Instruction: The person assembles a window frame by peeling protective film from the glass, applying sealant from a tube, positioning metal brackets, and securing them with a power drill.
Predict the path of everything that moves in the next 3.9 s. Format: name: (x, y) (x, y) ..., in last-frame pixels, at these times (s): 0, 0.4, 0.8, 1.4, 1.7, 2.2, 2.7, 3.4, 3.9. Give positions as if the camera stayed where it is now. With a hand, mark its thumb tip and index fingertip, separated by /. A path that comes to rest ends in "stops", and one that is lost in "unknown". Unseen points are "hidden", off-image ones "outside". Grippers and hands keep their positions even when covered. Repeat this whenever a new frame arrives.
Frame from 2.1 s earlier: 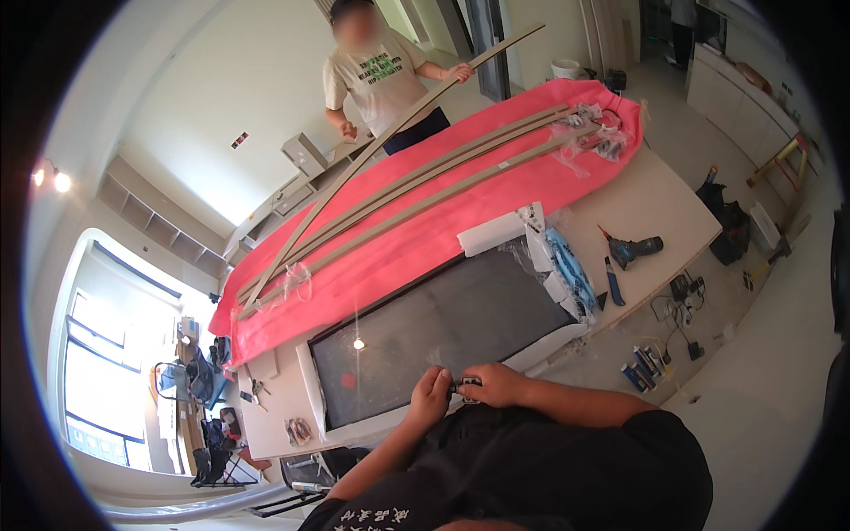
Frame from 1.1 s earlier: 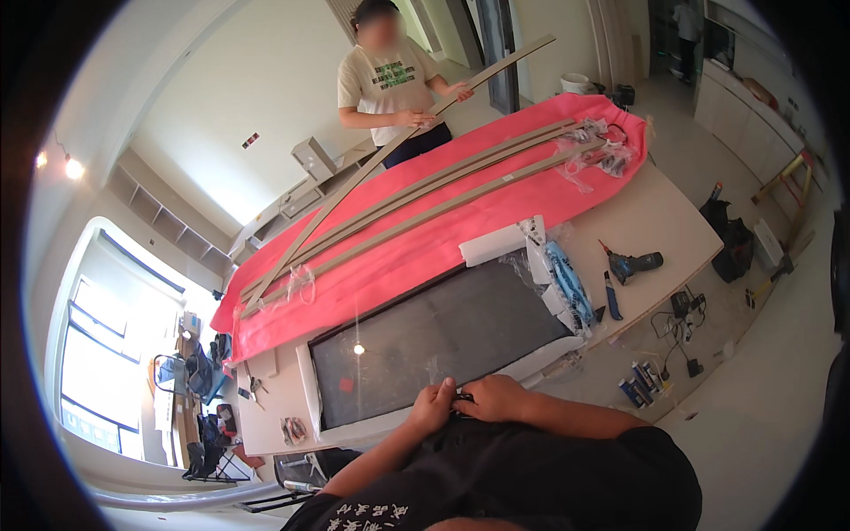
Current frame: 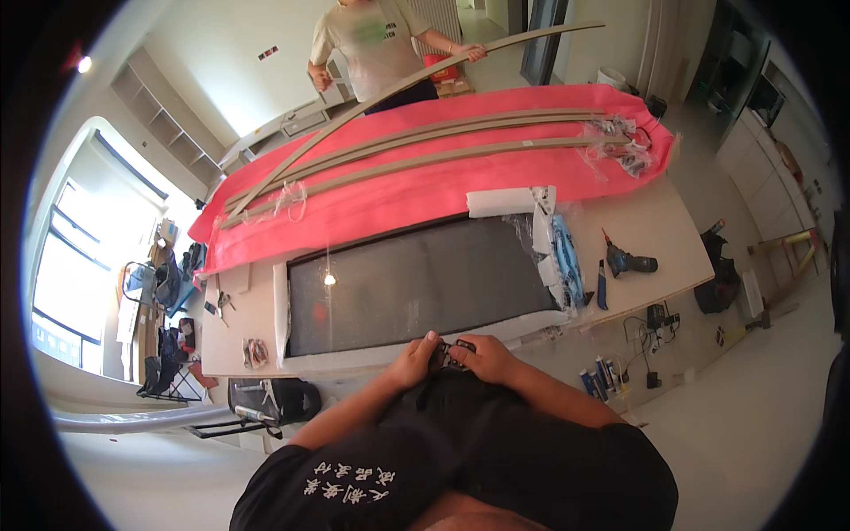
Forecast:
dark metal hinge: (450, 354) (453, 358) (447, 349) (449, 341) (440, 345) (444, 341) (396, 349) (365, 375) (350, 361)
long white foam edge wrap: (412, 349) (412, 349) (412, 349) (412, 349) (412, 349) (412, 349) (412, 349) (412, 349) (299, 356)
left hand: (431, 332)/(441, 356) (434, 339)/(439, 362) (433, 336)/(436, 351) (432, 343)/(424, 348) (426, 345)/(416, 346) (430, 345)/(419, 341) (367, 347)/(368, 348) (345, 363)/(347, 363) (302, 354)/(300, 351)
right hand: (450, 352)/(457, 355) (453, 359)/(459, 362) (451, 353)/(452, 355) (444, 354)/(444, 342) (435, 357)/(435, 343) (440, 350)/(437, 337) (392, 355)/(392, 341) (359, 382)/(362, 369) (344, 368)/(346, 355)

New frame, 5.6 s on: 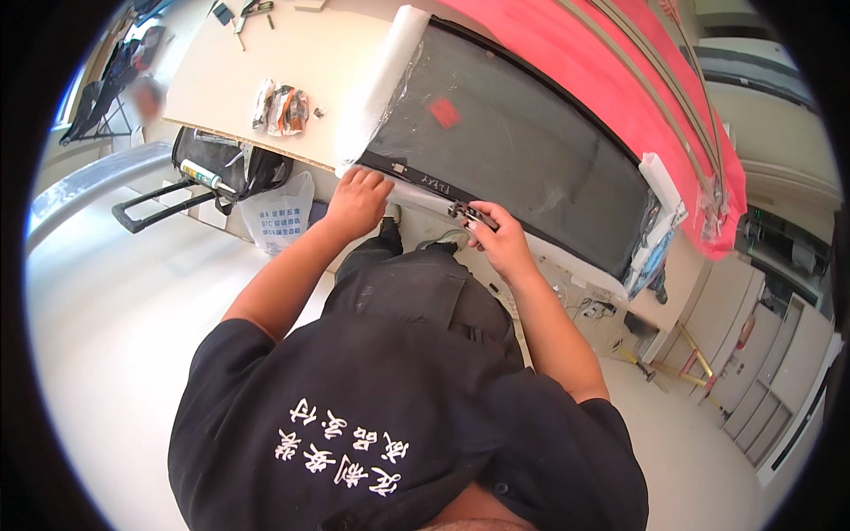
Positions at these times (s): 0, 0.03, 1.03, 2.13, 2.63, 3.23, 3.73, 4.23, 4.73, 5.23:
dark metal hinge: (471, 215) (468, 209) (412, 159) (413, 156) (413, 161) (400, 181) (393, 193) stops
long white foam edge wrap: (445, 212) (444, 213) (431, 209) (440, 213) (441, 211) (405, 201) (485, 231) (473, 224) (499, 228) (499, 228)
left hand: (382, 202)/(389, 184) (379, 207)/(385, 191) (378, 197)/(371, 169) (374, 203)/(371, 169) (373, 201)/(371, 169) (372, 202)/(374, 169) (366, 190)/(365, 183) (392, 202)/(376, 188) (323, 135)/(317, 129) (312, 131)/(313, 109)
right hand: (472, 223)/(469, 207) (469, 217)/(466, 202) (406, 163)/(413, 146) (411, 157)/(416, 145) (410, 163)/(413, 152) (406, 195)/(409, 163) (419, 236)/(404, 203) (476, 261)/(465, 239) (501, 267)/(504, 254) (489, 284)/(490, 275)

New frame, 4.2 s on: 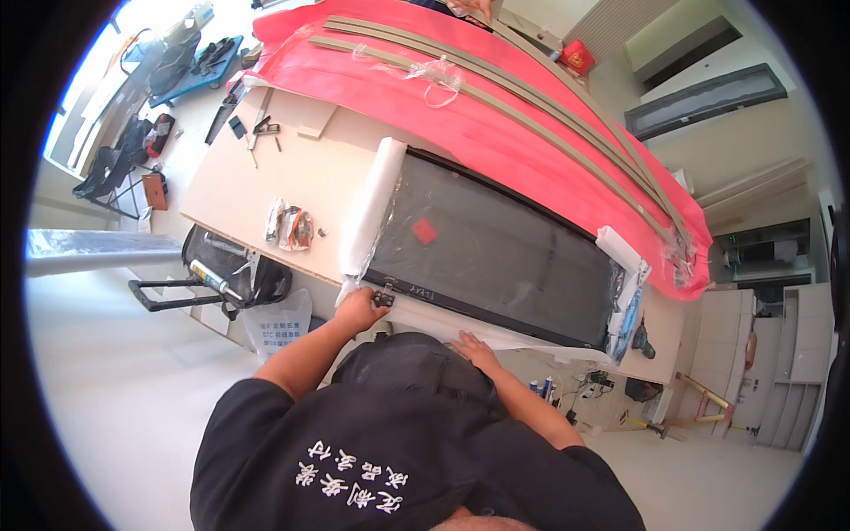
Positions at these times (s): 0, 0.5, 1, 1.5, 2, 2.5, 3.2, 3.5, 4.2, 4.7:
dark metal hinge: hidden hidden hidden hidden hidden hidden (473, 338) (472, 344) (466, 345) (467, 354)
clear and orange plastic hinge packet: (303, 230) (303, 230) (304, 229) (296, 222) (404, 283) (466, 319) (484, 330) (478, 337) (472, 338) (472, 352)
long white foam edge wrap: (458, 328) (483, 329) stops
left hand: (386, 311)/(372, 299) (327, 252)/(321, 247) (315, 248)/(315, 229) (306, 229)/(303, 228) (401, 280)/(407, 275) (453, 323)/(458, 305) (479, 312)/(480, 305) (474, 304)/(476, 298) (483, 313)/(482, 308) (502, 322)/(489, 321)
right hand: (464, 357)/(452, 340) (486, 357)/(487, 347) (478, 375)/(478, 367) (473, 371)/(472, 363) (483, 324)/(478, 313) (477, 327)/(477, 321) (500, 325)/(501, 316) (499, 326)/(498, 317) (494, 320)/(497, 323) (490, 337)/(502, 339)

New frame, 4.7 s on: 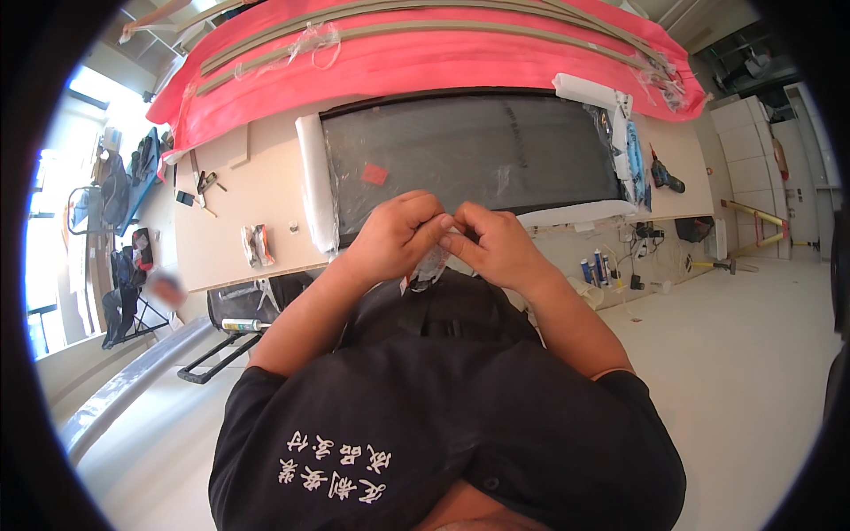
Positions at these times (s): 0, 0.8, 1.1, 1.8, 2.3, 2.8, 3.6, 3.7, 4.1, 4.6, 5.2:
dark metal hinge: (428, 269) (445, 244) (437, 242) (436, 243) (394, 230) (342, 228) (380, 241) (383, 245) (319, 240) (328, 233) (484, 212)
clear and orange plastic hinge packet: (428, 265) (428, 244) (429, 243) (442, 257) (426, 265) (536, 279) hidden hidden hidden hidden hidden
tiny clear bag of screws: hidden hidden hidden hidden hidden hidden (395, 214) (392, 225) (300, 225) (295, 236) (295, 236)
left hand: (445, 219)/(434, 224) (334, 208)/(347, 218) (361, 216)/(348, 188) (424, 244)/(436, 244) (380, 210)/(403, 214) (324, 211)/(342, 201) (374, 226)/(388, 222) (381, 233)/(395, 228) (311, 224)/(318, 223) (322, 221)/(329, 219) (485, 205)/(490, 197)
right hand: (443, 240)/(462, 235) (486, 256)/(497, 253) (472, 254)/(487, 248) (451, 261)/(472, 248) (446, 284)/(465, 267) (549, 279)/(556, 271) (402, 213)/(411, 216) (399, 221)/(406, 223) (434, 224)/(429, 217) (489, 250)/(485, 246) (479, 240)/(475, 206)

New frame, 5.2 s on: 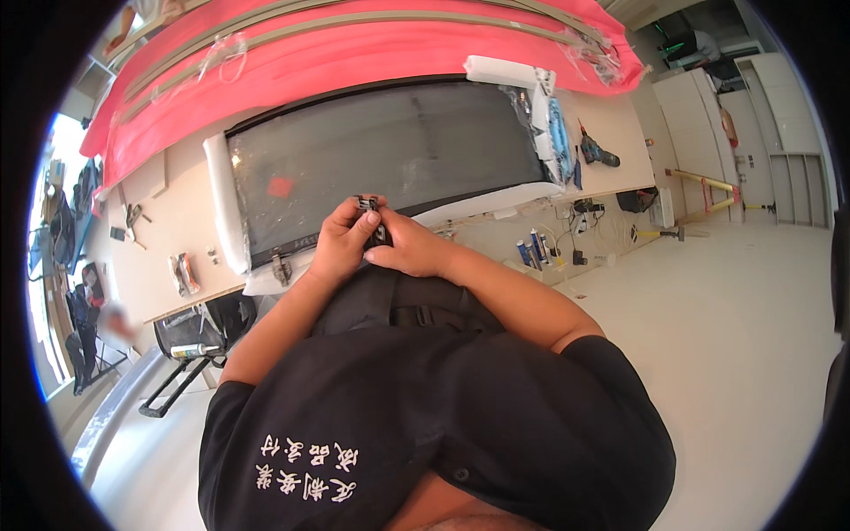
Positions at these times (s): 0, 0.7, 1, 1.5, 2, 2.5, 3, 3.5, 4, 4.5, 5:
dark metal hinge: (373, 220) (536, 193) (541, 202) (557, 183) (526, 180) (522, 190) (526, 196) stops
long white foam edge wrap: (432, 216) (432, 216) (432, 216) (438, 226) (421, 233) (415, 234) (416, 232) (413, 235) (398, 237) stops
left hand: (373, 213)/(380, 203) (512, 163)/(514, 181) (522, 177)/(524, 190) (514, 235)/(516, 213) (505, 236)/(505, 220) (488, 209)/(490, 208) (489, 208)/(490, 207) (489, 210)/(488, 210) (509, 196)/(511, 186) (507, 200)/(504, 193) (493, 210)/(493, 202)
right hand: (370, 252)/(365, 215) (515, 216)/(511, 205) (524, 224)/(515, 213) (553, 194)/(553, 181) (523, 190)/(522, 181) (524, 202)/(520, 188) (525, 207)/(523, 190) (523, 221)/(518, 197) (536, 192)/(530, 181) (523, 194)/(519, 189) (526, 193)/(521, 184)

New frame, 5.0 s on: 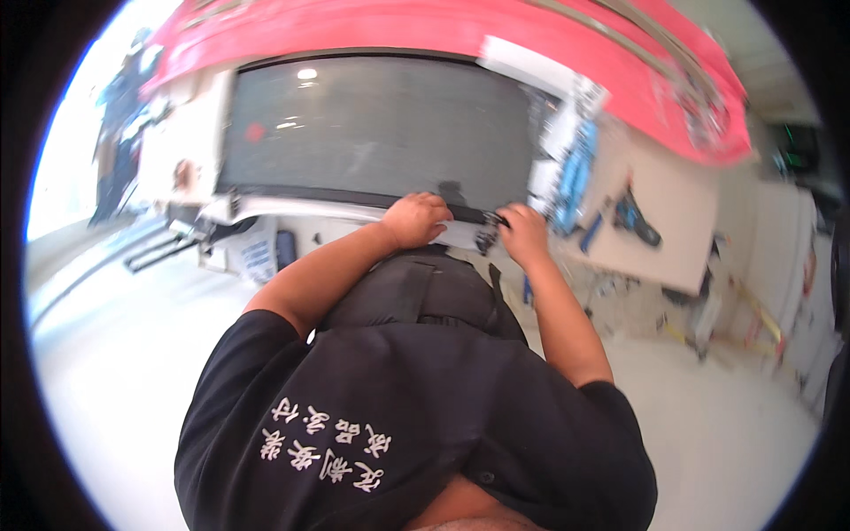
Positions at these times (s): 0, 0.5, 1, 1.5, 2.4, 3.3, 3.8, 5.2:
dark metal hinge: (487, 235) (483, 236) (466, 236) (446, 235) stops
tiny clear bag of screws: hidden (196, 177) (196, 177) (191, 181) (154, 207) (128, 209) (131, 219) (129, 205)
left hand: (441, 229)/(447, 220) (260, 229)/(259, 226) (206, 185)/(208, 187) (210, 175)/(212, 177) (189, 202)/(196, 205) (165, 195)/(167, 203) (165, 205)/(164, 205) (157, 171)/(167, 177)
right hand: (503, 226)/(502, 213) (503, 217)/(505, 212) (432, 223)/(434, 217) (357, 241)/(359, 235) (187, 206)/(192, 205) (160, 207)/(165, 205) (170, 204)/(173, 207) (160, 206)/(155, 184)

